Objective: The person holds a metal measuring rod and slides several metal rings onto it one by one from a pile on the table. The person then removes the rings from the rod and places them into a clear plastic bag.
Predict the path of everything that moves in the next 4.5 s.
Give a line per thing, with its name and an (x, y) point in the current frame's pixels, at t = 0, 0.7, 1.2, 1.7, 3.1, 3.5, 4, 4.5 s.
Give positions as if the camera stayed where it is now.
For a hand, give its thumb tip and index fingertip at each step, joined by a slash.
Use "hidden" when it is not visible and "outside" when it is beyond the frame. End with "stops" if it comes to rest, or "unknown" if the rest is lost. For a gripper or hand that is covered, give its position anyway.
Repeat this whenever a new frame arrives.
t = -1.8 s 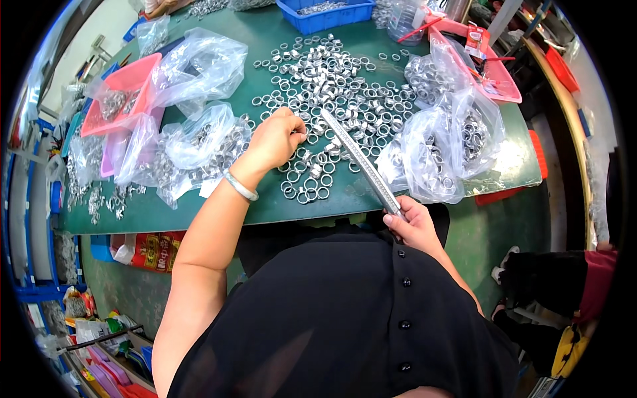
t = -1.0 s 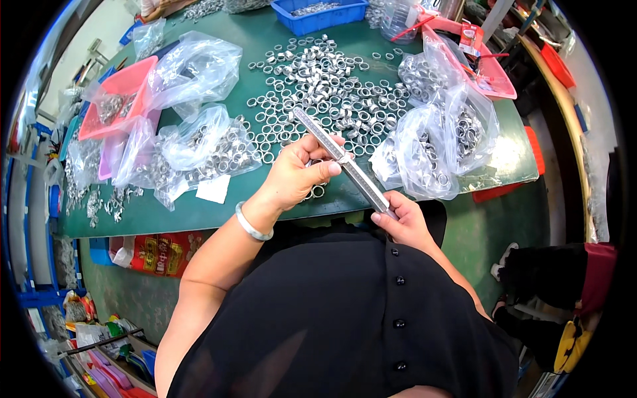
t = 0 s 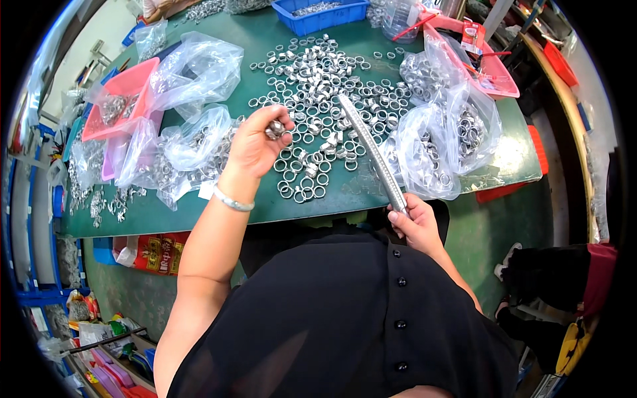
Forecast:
tapered metal measuring rod: (377, 156) (380, 158) (380, 158) (380, 159) (359, 167) (358, 167) (368, 169) (483, 179)
silver metal ring: hidden hidden (315, 119) (318, 120) (358, 161) (357, 161) (319, 95) (469, 105)
left hand: (278, 109)/(287, 110) (315, 111)/(314, 106) (314, 132)/(316, 120) (319, 130)/(318, 121) (353, 163)/(365, 151) (354, 167)/(363, 153) (316, 92)/(327, 89) (476, 113)/(476, 108)
right hand: (390, 215)/(390, 208) (395, 215)/(395, 209) (395, 214)/(395, 208) (394, 215)/(395, 210) (383, 220)/(383, 211) (383, 220)/(384, 212) (396, 225)/(396, 218) (469, 236)/(468, 227)

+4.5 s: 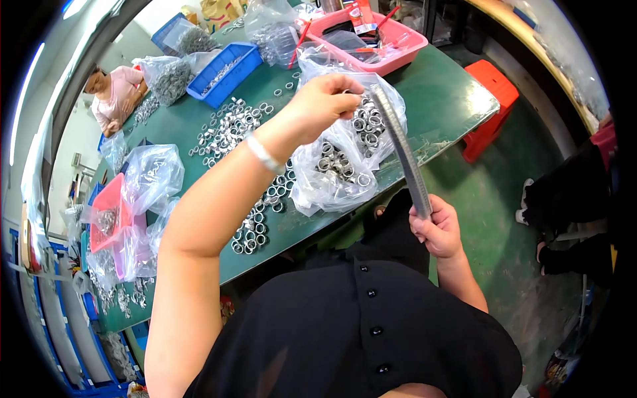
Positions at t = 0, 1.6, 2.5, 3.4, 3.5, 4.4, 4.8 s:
tapered metal measuring rod: (406, 157) (287, 215) (274, 224) (280, 210) (281, 210) (269, 220) (269, 222)
silver metal ring: hidden (227, 208) (253, 225) hidden hidden hidden hidden
left hand: (358, 99)/(361, 93) (224, 217)/(225, 210) (255, 233)/(253, 215) (247, 235)/(242, 227) (244, 230)/(240, 223) (243, 229)/(229, 195) (246, 230)/(234, 199)
right hand: (416, 222)/(413, 213) (326, 250)/(326, 242) (310, 251)/(310, 244) (318, 244)/(319, 238) (318, 245)/(320, 238) (310, 250)/(309, 242) (309, 250)/(309, 243)

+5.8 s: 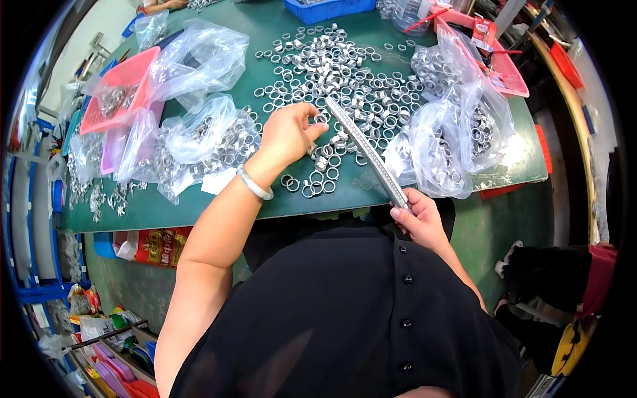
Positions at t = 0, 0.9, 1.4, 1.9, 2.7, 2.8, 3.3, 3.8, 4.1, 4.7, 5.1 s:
tapered metal measuring rod: (371, 155) (352, 161) (348, 161) (348, 160) (347, 157) (347, 157) (384, 154) (398, 154) (392, 158) (376, 167) (369, 153)
silver metal ring: (320, 118) (338, 148) (342, 155) (340, 156) (338, 146) (338, 145) (299, 117) hidden hidden hidden hidden
silver metal ring: hidden hidden hidden hidden hidden hidden hidden (353, 125) (345, 106) (349, 118) (367, 142)
left hand: (321, 127)/(315, 118) (332, 151)/(348, 138) (334, 159)/(350, 146) (331, 161)/(349, 147) (334, 150)/(348, 143) (329, 143)/(342, 138) (292, 115)/(302, 101) (354, 131)/(344, 128) (340, 103)/(342, 104) (351, 116)/(347, 102) (378, 165)/(379, 137)
right hand: (392, 212)/(391, 203) (381, 214)/(381, 206) (378, 213)/(378, 204) unknown

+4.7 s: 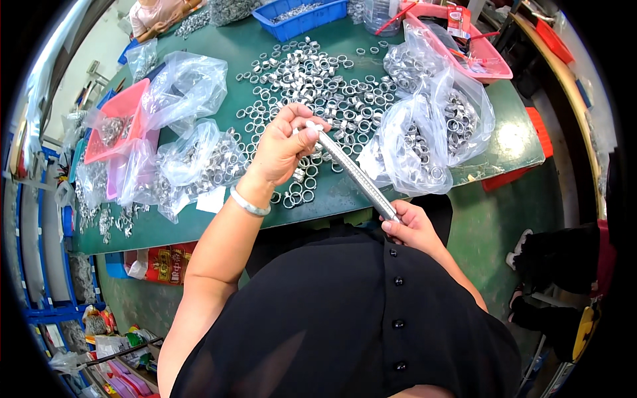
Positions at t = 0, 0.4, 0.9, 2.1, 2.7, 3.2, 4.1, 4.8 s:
tapered metal measuring rod: (353, 172) (343, 159) (345, 164) (484, 162) (403, 174) (349, 188) (326, 192) (322, 194)
silver metal ring: (315, 129) (335, 149) (335, 153) (468, 107) hidden hidden hidden hidden
silver metal ring: hidden hidden hidden hidden (317, 156) (292, 176) (301, 185) (297, 185)
left hand: (315, 127)/(312, 114) (348, 171)/(348, 143) (332, 154)/(339, 145) (467, 108)/(475, 108) (311, 162)/(315, 149) (288, 182)/(290, 168) (302, 191)/(302, 173) (298, 192)/(296, 175)
right hand: (383, 225)/(383, 219) (375, 216)/(373, 209) (376, 219)/(373, 211) (470, 225)/(468, 216) (420, 237)/(418, 229) (384, 238)/(382, 230) (362, 235)/(362, 225) (358, 236)/(360, 230)

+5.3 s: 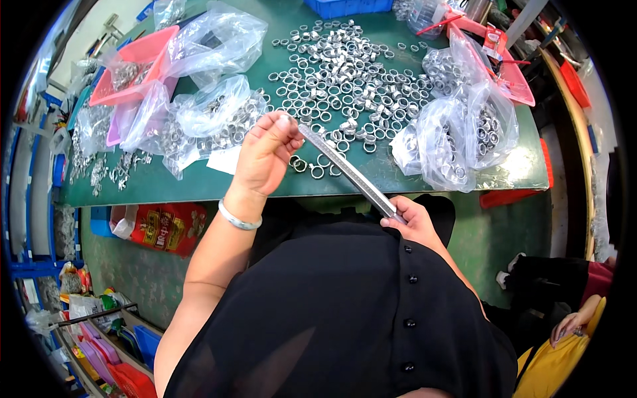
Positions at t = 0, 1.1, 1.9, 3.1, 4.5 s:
tapered metal measuring rod: (353, 174) (361, 171) (373, 156) (374, 145) (346, 169)
silver metal ring: hidden (311, 171) (89, 60) (152, 84) (333, 158)
left hand: (285, 123)/(292, 120) (318, 178)/(313, 165) (89, 55)/(89, 59) (162, 87)/(169, 75) (323, 158)/(332, 143)
right hand: (382, 220)/(383, 212) (387, 219)/(388, 211) (394, 207)/(397, 197) (403, 202)/(403, 190) (376, 217)/(378, 209)

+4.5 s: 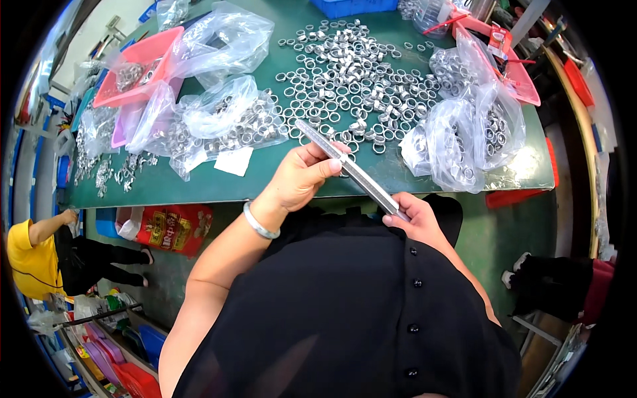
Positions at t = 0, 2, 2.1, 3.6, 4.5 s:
tapered metal measuring rod: (354, 170) (362, 177) (362, 176) (354, 168) (477, 175)
silver metal ring: (342, 159) (310, 131) (309, 131) hidden hidden
silver metal ring: hidden hidden hidden (366, 174) (474, 38)
left hand: (332, 159)/(340, 144) (306, 132)/(310, 133) (306, 133)/(310, 133) (360, 180)/(362, 161) (474, 44)/(468, 30)
right hand: (385, 218)/(387, 210) (390, 227)/(393, 223) (390, 227)/(393, 222) (387, 214)/(390, 207) (471, 229)/(473, 223)

